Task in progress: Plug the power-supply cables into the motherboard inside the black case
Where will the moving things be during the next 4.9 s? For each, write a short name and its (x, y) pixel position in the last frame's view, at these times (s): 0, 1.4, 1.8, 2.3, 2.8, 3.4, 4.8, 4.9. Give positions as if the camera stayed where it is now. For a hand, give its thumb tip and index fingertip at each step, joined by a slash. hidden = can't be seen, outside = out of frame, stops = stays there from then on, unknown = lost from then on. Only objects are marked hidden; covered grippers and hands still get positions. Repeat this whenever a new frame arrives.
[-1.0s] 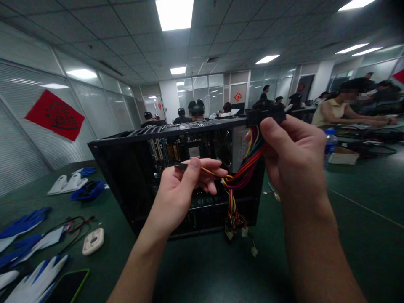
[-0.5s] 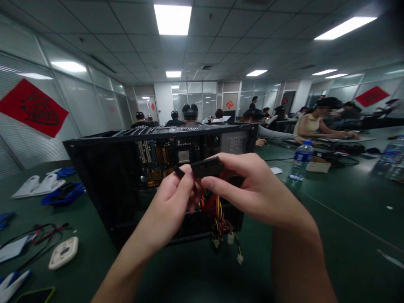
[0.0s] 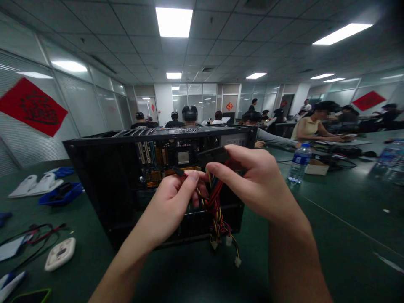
multicolored power cable bundle with black connector: (213, 175) (207, 171) (220, 166) (216, 172) (216, 175) (218, 179) (186, 193) (185, 191)
left hand: (201, 172)/(211, 188) (183, 163)/(191, 175) (184, 162)/(192, 170) (177, 159)/(181, 158) (197, 167)/(204, 175) (195, 172)/(200, 179) (179, 186)/(176, 192) (179, 184)/(176, 190)
right hand: (206, 168)/(220, 179) (206, 148)/(208, 151) (232, 131)/(223, 145) (227, 136)/(222, 151) (222, 144)/(221, 155) (227, 143)/(224, 154) (186, 176)/(191, 183) (186, 174)/(191, 182)

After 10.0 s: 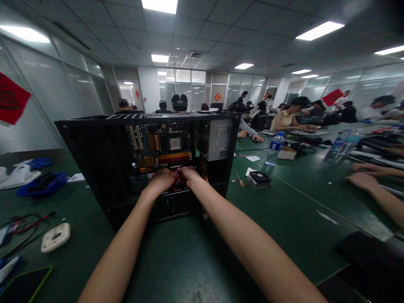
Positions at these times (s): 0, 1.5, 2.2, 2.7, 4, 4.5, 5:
multicolored power cable bundle with black connector: (177, 178) (178, 178) (178, 179) (176, 177) (177, 178) (169, 172) (165, 175)
black computer case: (158, 168) (152, 171) (150, 173) (152, 171) (164, 164) stops
left hand: (175, 172)/(173, 180) (174, 172)/(172, 178) (174, 173)/(173, 179) (173, 172)/(173, 181) (174, 176)/(174, 184) (155, 150)/(160, 168) (152, 153)/(155, 174)
right hand: (177, 169)/(179, 169) (177, 169)/(178, 167) (176, 168)/(176, 169) (174, 168)/(175, 174) (176, 173)/(178, 178) (180, 149)/(180, 157) (164, 163)/(168, 178)

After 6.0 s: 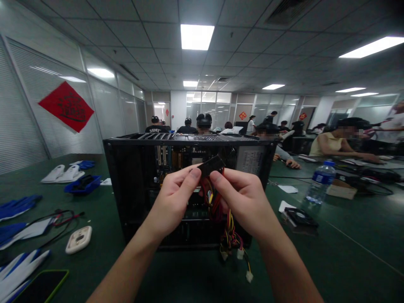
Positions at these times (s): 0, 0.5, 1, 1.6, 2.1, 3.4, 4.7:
multicolored power cable bundle with black connector: (211, 182) (211, 184) (214, 187) (220, 183) (220, 182) (221, 190) (226, 184)
left hand: (203, 170)/(214, 179) (204, 170)/(219, 166) (206, 172)/(220, 173) (213, 175)/(223, 182) (212, 177)/(210, 169) (209, 180)/(205, 168) (220, 188)/(221, 169)
right hand: (209, 175)/(214, 197) (205, 176)/(207, 189) (205, 180)/(206, 188) (215, 173)/(216, 188) (215, 169)/(213, 179) (219, 190)/(212, 189) (216, 179)/(214, 180)

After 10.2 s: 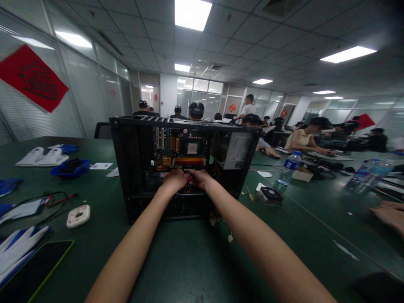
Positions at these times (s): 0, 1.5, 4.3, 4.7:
multicolored power cable bundle with black connector: (189, 180) (189, 178) (194, 175) (191, 170)
left hand: (187, 175)/(184, 180) (186, 174)/(183, 178) (195, 173)/(193, 181) (187, 157)/(190, 157)
right hand: (189, 170)/(189, 172) (188, 187)/(188, 190) unknown

